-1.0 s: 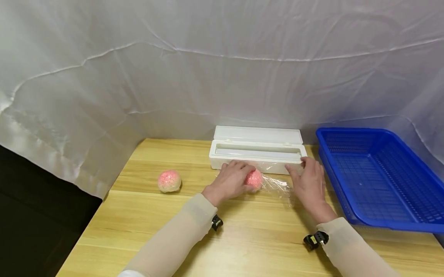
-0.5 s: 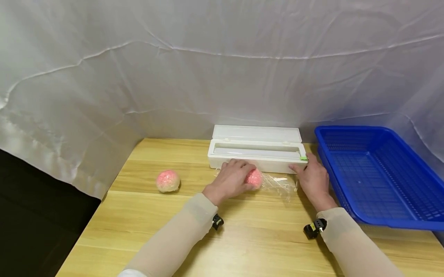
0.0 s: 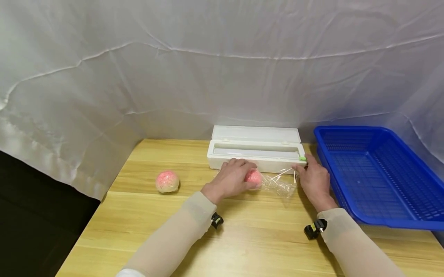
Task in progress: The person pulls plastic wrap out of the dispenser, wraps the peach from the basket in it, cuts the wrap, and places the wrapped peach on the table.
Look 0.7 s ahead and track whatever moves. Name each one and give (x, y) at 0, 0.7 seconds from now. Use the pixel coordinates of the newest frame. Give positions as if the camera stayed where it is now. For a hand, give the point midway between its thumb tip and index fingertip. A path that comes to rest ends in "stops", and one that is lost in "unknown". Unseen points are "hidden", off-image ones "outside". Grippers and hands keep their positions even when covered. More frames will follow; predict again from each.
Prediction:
left hand: (259, 175) (287, 158)

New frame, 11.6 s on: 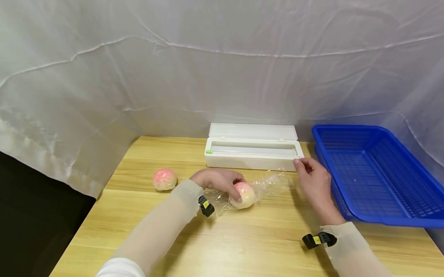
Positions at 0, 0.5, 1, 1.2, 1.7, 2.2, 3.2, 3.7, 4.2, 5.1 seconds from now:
pink and cream peach: (242, 195) (239, 193) (238, 193) (238, 194) (238, 194) (237, 199) (232, 197) (230, 194) (232, 190) (239, 191)
sheet of clear plastic wrap: (253, 191) (251, 190) (250, 190) (250, 191) (250, 191) (250, 196) (245, 190) (243, 186) (245, 183) (247, 187)
left hand: (245, 195) (242, 194) (243, 195) (245, 195) (245, 194) (245, 199) (236, 198) (233, 196) (236, 191) (245, 195)
right hand: (296, 160) (280, 184) (282, 177) (278, 177) (280, 171) (273, 167) (282, 163) (273, 183) (275, 169) (271, 165)

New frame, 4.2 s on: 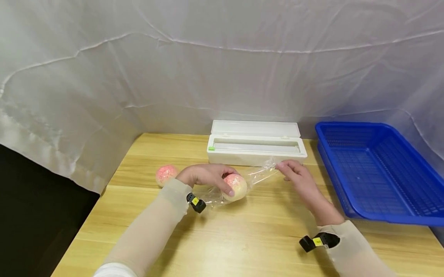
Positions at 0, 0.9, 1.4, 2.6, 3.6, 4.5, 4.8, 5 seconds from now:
pink and cream peach: (234, 187) (242, 189) (245, 181) (254, 178) (254, 179) (256, 176) (251, 177) (248, 175)
sheet of clear plastic wrap: (248, 181) (249, 185) (250, 179) (254, 181) (260, 177) (261, 174) (257, 174) (253, 173)
left hand: (239, 188) (248, 192) (251, 185) (260, 180) (255, 181) (257, 177) (261, 170) (256, 169)
right hand: (278, 166) (274, 163) (283, 150) (266, 159) (266, 161) (269, 161) (259, 167) (258, 168)

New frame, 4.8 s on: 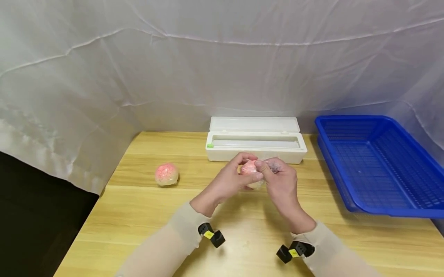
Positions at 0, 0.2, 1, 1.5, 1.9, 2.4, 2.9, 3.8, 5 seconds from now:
sheet of clear plastic wrap: (257, 171) (253, 170) (256, 160) (254, 158) (254, 160) (245, 161) (246, 163) (246, 165) (249, 163)
left hand: (261, 167) (256, 166) (251, 157) (244, 146) (244, 149) (241, 149) (242, 151) (245, 151) (252, 158)
right hand: (259, 164) (257, 165) (260, 158) (246, 156) (253, 161) stops

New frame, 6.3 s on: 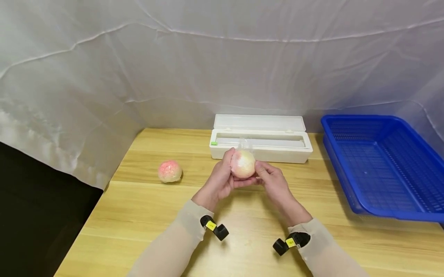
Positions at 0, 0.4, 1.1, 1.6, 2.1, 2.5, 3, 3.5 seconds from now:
pink and cream peach: (243, 164) (252, 169) (252, 172) (253, 173) (253, 173) (259, 168) (257, 166) (242, 168)
sheet of clear plastic wrap: (243, 158) (250, 159) (251, 162) (252, 159) (253, 162) (258, 160) (261, 160) (250, 161)
left hand: (243, 153) (250, 157) (251, 161) (251, 160) (250, 163) (249, 161) (249, 159) (245, 165)
right hand: (254, 163) (252, 161) (255, 162) (253, 163) (258, 164) (269, 157) (271, 161) (278, 152)

